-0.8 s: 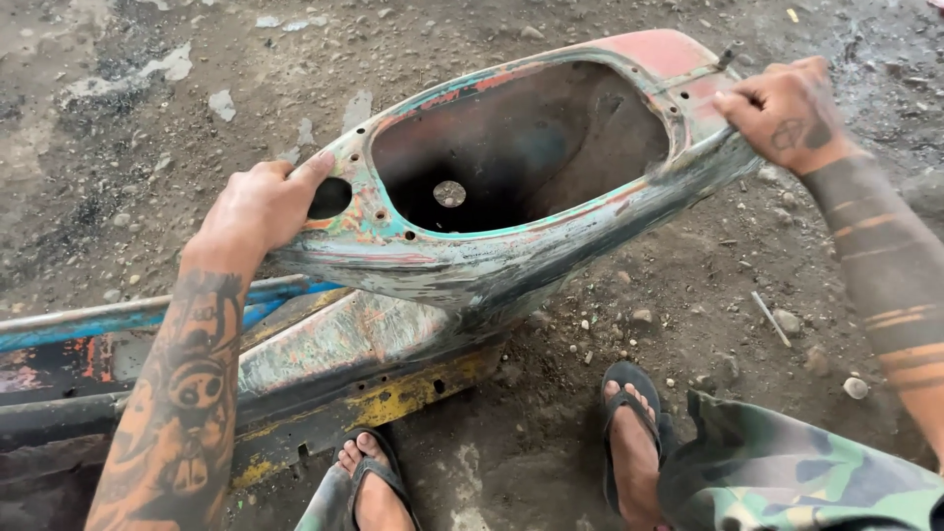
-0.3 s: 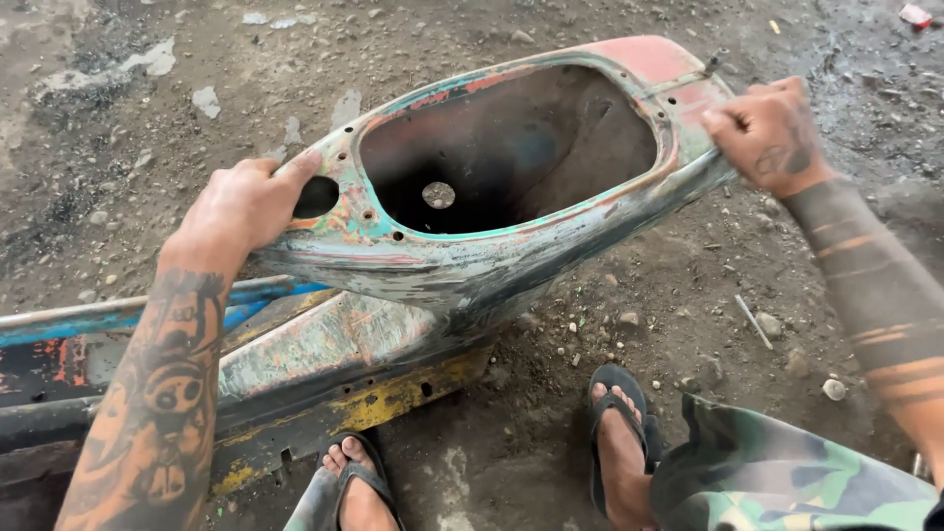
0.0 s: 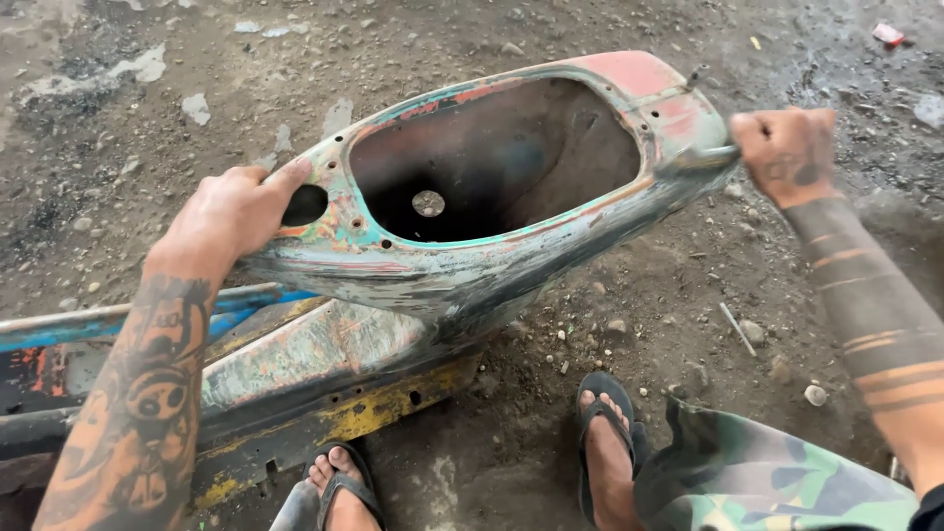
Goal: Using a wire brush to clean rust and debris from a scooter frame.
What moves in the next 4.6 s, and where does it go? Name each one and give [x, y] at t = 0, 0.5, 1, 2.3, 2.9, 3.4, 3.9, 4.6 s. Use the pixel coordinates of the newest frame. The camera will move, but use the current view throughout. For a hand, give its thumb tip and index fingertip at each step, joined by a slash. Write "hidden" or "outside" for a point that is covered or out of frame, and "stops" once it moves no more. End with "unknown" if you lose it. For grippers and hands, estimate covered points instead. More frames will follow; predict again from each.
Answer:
wire brush: [704, 159] [697, 151] [698, 140] [644, 219] [650, 207] [627, 184] [623, 196] [693, 154]
right hand: [742, 111]/[754, 157] [743, 105]/[743, 150] [727, 96]/[744, 142] [669, 144]/[692, 183] [680, 127]/[703, 170] [675, 115]/[693, 159] [656, 127]/[676, 165] [728, 106]/[739, 153]

